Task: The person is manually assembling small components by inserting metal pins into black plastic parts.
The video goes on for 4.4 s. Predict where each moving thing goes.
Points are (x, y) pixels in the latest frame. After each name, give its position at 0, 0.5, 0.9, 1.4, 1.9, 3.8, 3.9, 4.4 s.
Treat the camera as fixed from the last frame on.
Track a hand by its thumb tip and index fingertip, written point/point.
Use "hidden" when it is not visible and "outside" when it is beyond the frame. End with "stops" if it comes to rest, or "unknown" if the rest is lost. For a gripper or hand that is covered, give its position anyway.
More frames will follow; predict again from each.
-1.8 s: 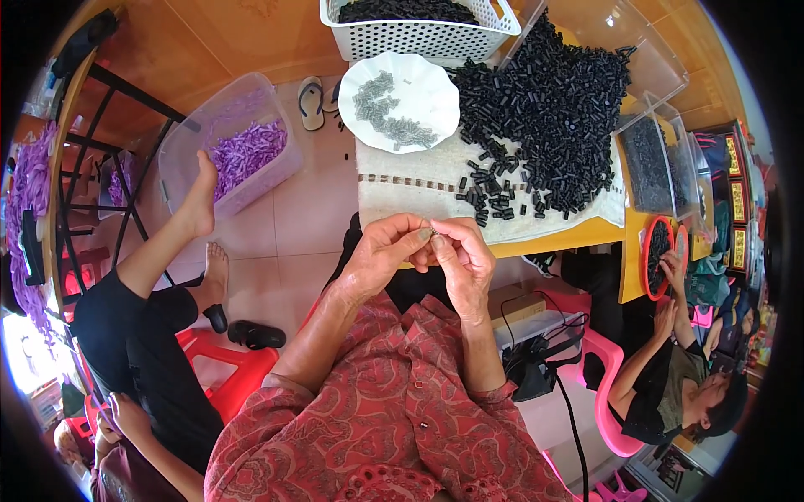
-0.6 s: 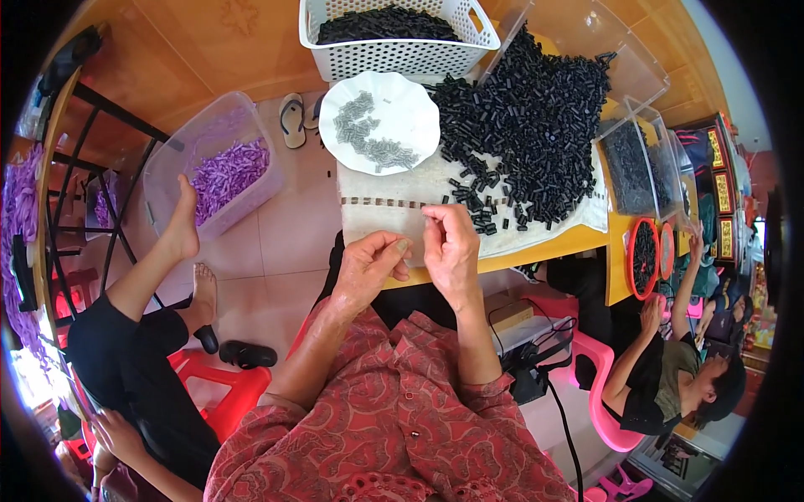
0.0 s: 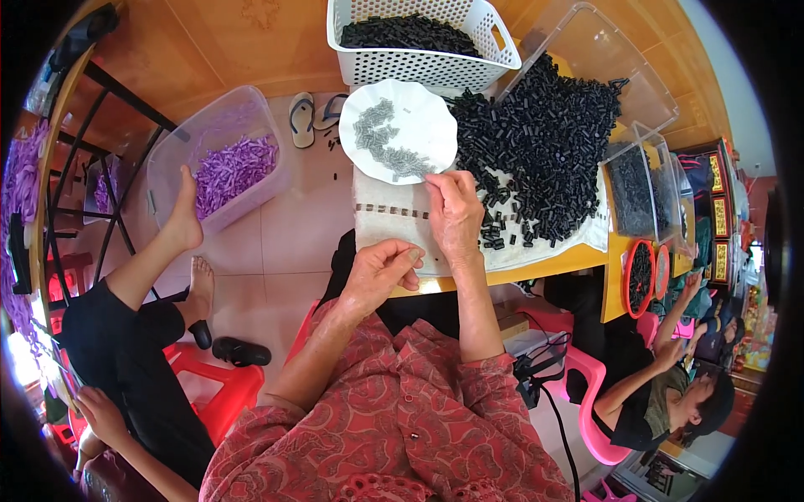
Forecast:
small metal spring pin: (425, 179) (420, 212) (409, 238) (404, 241) (399, 242) (402, 244) (402, 244) (419, 250)
left hand: (414, 252)/(421, 255) (407, 248)/(412, 241) (402, 243)/(407, 231) (397, 238)/(404, 243) (390, 233)/(397, 236) (400, 241)/(404, 238) (399, 242)/(402, 238) (411, 251)/(416, 244)
right hand: (435, 188)/(434, 178) (430, 218)/(430, 213) (418, 243)/(415, 240) (417, 246)/(419, 242) (425, 245)/(427, 237) (429, 246)/(422, 257) stops

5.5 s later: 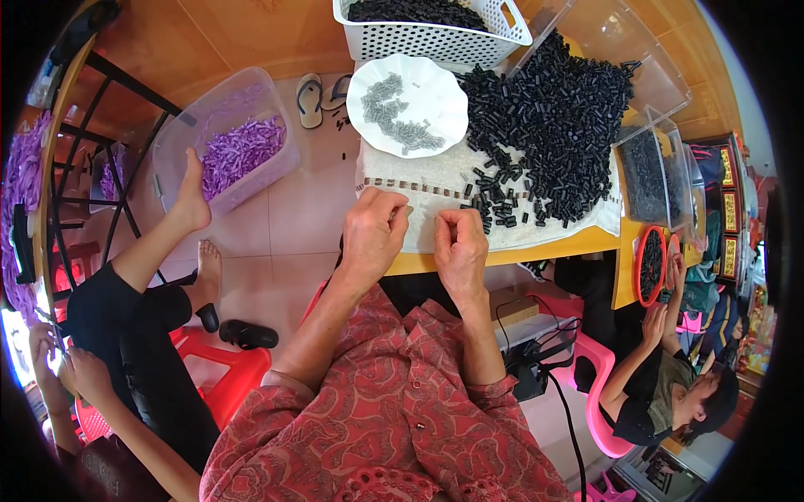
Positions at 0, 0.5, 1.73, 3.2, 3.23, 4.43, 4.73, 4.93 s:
left hand: (402, 209)/(400, 201) (405, 216)/(405, 211) (402, 213)/(398, 208) (391, 220)/(388, 214) (390, 219)/(387, 213) (392, 213)/(394, 209) (389, 197)/(390, 189) (389, 197)/(392, 188)
right hand: (443, 219)/(447, 217) (438, 189)/(440, 182) (446, 180)/(441, 168) (439, 188)/(444, 185) (436, 192)/(440, 188) (417, 221)/(424, 218) (412, 205)/(420, 205) (432, 214)/(437, 214)

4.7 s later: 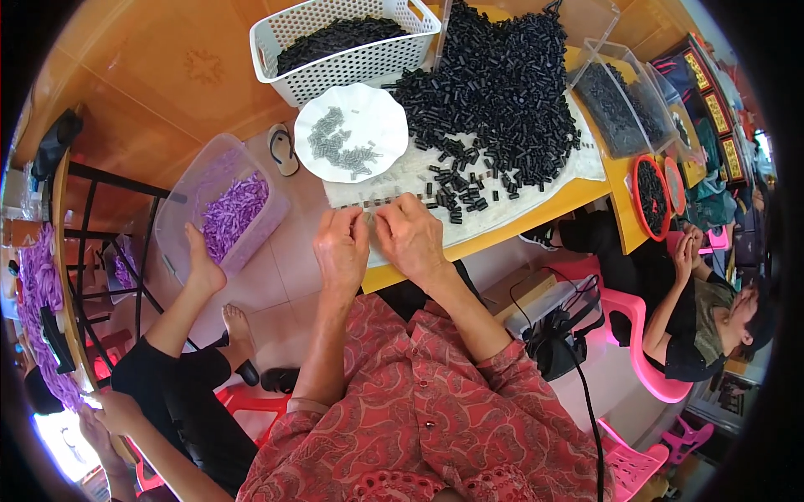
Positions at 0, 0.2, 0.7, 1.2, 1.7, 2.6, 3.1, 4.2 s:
black plastic housing: hidden hidden (429, 206) (412, 231) (386, 248) (376, 249) (365, 248) (372, 251)
left hand: (360, 219)/(358, 212) (359, 219)/(360, 211) (369, 234)/(367, 224) (393, 243)/(397, 232) (381, 250)/(386, 239) (372, 257)/(373, 238) (353, 250)/(362, 237) (365, 255)/(371, 238)
right hand: (382, 220)/(388, 218) (401, 222)/(405, 221) (439, 214)/(436, 202) (422, 237)/(422, 231) (407, 254)/(408, 249) (408, 227)/(410, 224) (398, 247)/(401, 244) (384, 254)/(392, 255)

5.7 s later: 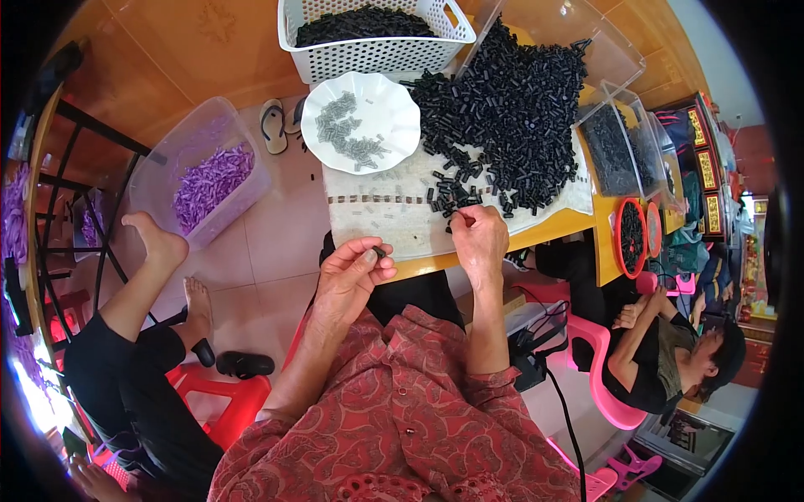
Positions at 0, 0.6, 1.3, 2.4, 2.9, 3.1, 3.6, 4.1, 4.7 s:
black plastic insert: (467, 221) (412, 245) (393, 253) (381, 259) stops
right hand: (459, 214)/(461, 216) (418, 244)/(416, 241) (401, 259)/(400, 249) (388, 267)/(388, 258) (385, 268)/(387, 259) stops

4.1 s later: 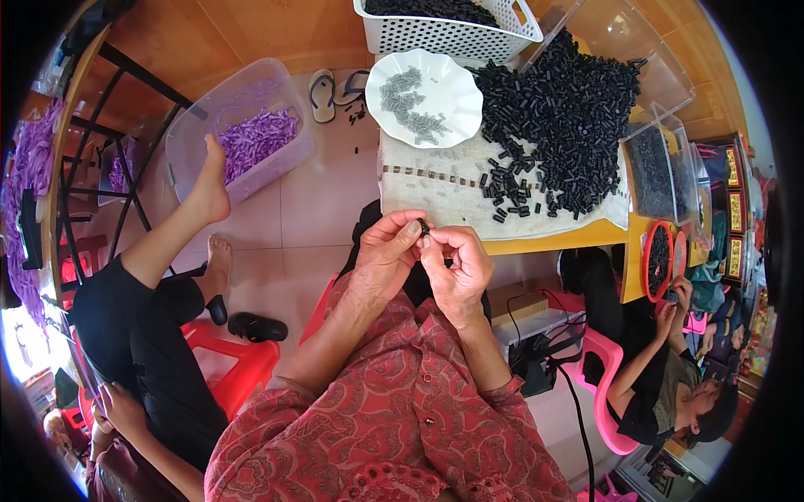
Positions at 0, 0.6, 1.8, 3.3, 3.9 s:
black plastic housing: (423, 226) (424, 227) (423, 232) (434, 241) (434, 242)
left hand: (411, 225)/(420, 212) (413, 228)/(421, 214) (411, 227)/(422, 213) (430, 269)/(437, 226) (432, 263)/(437, 228)
right hand: (429, 241)/(436, 235) (429, 241)/(437, 235) (422, 246)/(440, 219) (429, 253)/(445, 233) (432, 248)/(446, 237)

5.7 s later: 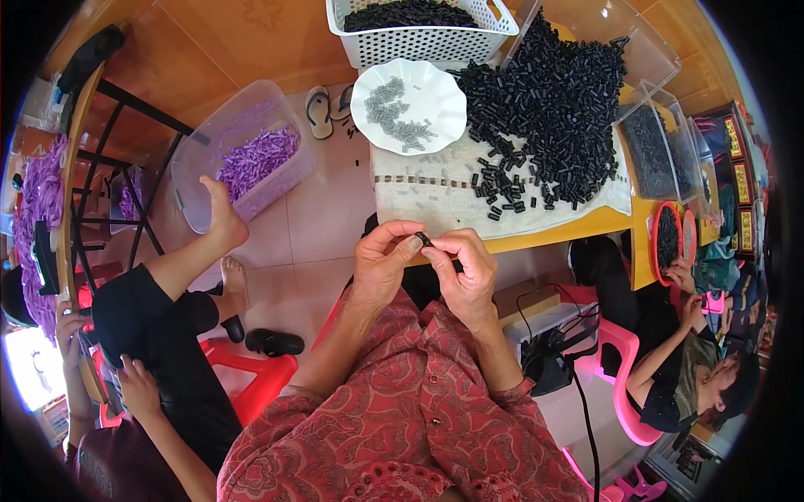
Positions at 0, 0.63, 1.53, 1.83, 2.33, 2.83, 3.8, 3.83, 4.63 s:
black plastic housing: (422, 237) (424, 243) (431, 251) (433, 246) (430, 246) (439, 238) hidden hidden hidden
left hand: (413, 242)/(417, 228) (415, 240)/(422, 222) (427, 269)/(432, 232) (427, 252)/(434, 227) (424, 245)/(432, 231) (430, 244)/(437, 227) (433, 33)/(431, 33) (438, 58)/(434, 57) (459, 232)/(460, 224)
right hand: (430, 248)/(439, 242) (424, 253)/(436, 231) (430, 259)/(442, 241) (435, 252)/(443, 236) (431, 255)/(442, 230) (440, 249)/(468, 205) (437, 256)/(436, 249) (439, 256)/(438, 249) (505, 228)/(509, 223)

